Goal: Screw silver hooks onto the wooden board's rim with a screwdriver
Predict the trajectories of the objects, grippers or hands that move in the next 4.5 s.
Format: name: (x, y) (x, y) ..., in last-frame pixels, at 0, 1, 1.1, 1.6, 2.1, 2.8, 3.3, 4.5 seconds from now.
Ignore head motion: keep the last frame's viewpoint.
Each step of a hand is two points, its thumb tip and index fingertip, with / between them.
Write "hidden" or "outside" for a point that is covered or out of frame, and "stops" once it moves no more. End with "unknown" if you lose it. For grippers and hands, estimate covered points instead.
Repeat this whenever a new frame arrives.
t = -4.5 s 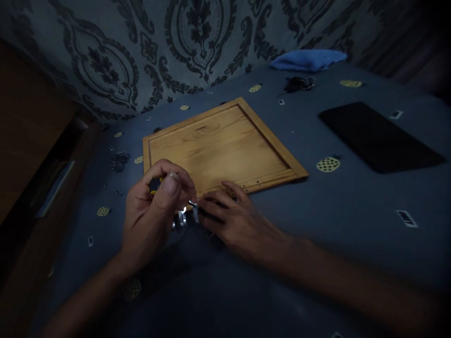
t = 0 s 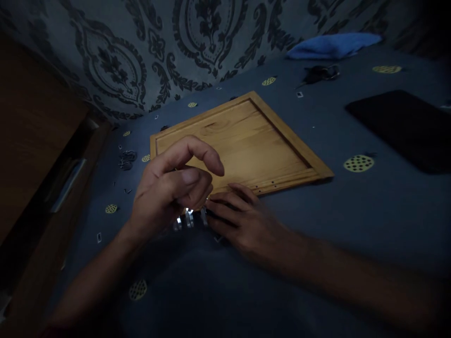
left hand: (207, 168)/(219, 171) (201, 143)/(216, 161) (208, 148)/(220, 156) (183, 134)/(207, 160) (213, 168)/(244, 174) (210, 149)/(227, 170) (168, 129)/(188, 155) (192, 149)/(211, 161)

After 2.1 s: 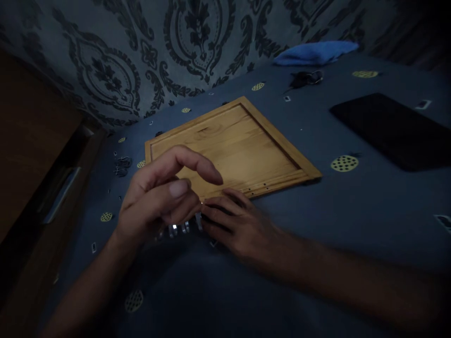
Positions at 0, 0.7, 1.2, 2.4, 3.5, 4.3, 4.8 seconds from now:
yellow and black screwdriver: hidden hidden (178, 201) hidden (186, 199) (186, 196) (181, 198)
left hand: (196, 176)/(225, 182) (192, 159)/(210, 178) (154, 140)/(172, 164) (179, 157)/(197, 169) (191, 159)/(195, 150) (188, 158)/(193, 150) (182, 145)/(186, 150)

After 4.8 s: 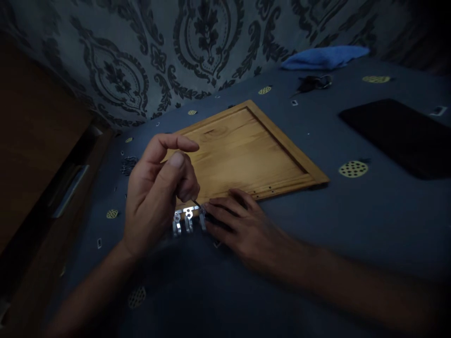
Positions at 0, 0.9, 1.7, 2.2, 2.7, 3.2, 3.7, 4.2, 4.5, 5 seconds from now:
yellow and black screwdriver: (189, 196) hidden hidden hidden (185, 191) (178, 198) (180, 189) (177, 190) (177, 192) (178, 196)
left hand: (191, 145)/(196, 151) (197, 157)/(207, 161) (173, 146)/(185, 156) (185, 149)/(198, 160) (203, 167)/(211, 167) (186, 205)/(205, 180) (201, 194)/(187, 189) (190, 195)/(187, 184) (191, 201)/(190, 186) (189, 203)/(190, 187)

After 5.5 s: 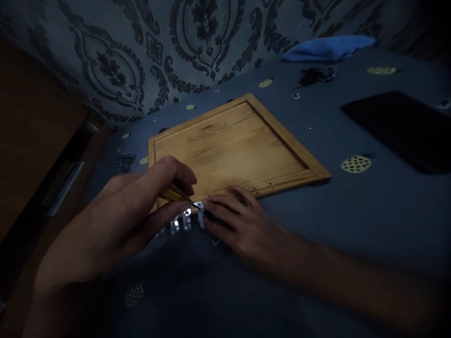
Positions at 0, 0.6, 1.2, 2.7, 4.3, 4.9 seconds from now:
yellow and black screwdriver: (178, 195) (178, 199) (178, 193) (160, 193) stops
left hand: (191, 204)/(190, 189) (196, 206)/(192, 196) (188, 197)/(189, 191) (174, 193)/(176, 187) (171, 193)/(170, 189) (175, 193)/(171, 190)

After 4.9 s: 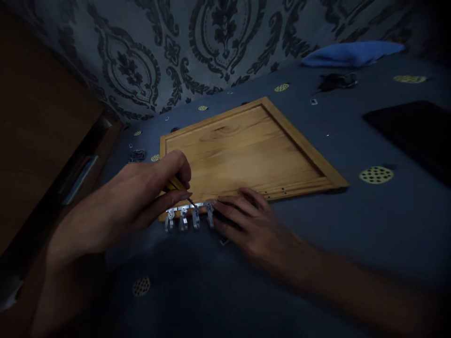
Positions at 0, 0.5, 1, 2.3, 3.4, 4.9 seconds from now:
yellow and black screwdriver: (179, 187) (151, 200) (78, 200) (148, 170) (138, 189) (167, 184)
left hand: (192, 190)/(187, 187) (163, 205)/(180, 197) (91, 196)/(119, 162) (154, 170)/(150, 166) (150, 179)/(159, 175) (183, 183)/(179, 180)
right hand: (223, 223)/(210, 221) (229, 226)/(209, 223) (226, 225)/(208, 224) (223, 225)/(195, 218) (211, 225)/(193, 216) (209, 226)/(194, 214)

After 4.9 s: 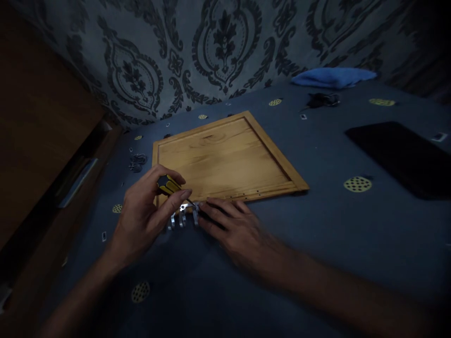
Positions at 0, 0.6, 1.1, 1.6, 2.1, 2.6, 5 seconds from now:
yellow and black screwdriver: (174, 189) (176, 188) (174, 189) (156, 194) (185, 245) (227, 207) (231, 183)
left hand: (189, 188)/(185, 185) (188, 190)/(185, 173) (187, 187)/(179, 174) (168, 192)/(161, 172) (196, 251)/(196, 235) (197, 241)/(181, 189) (173, 241)/(172, 209)
right hand: (209, 230)/(195, 218) (211, 231)/(195, 219) (210, 230)/(196, 220) (219, 227)/(198, 219) (211, 245)/(203, 237) (214, 226)/(211, 233) (216, 182)/(216, 180)

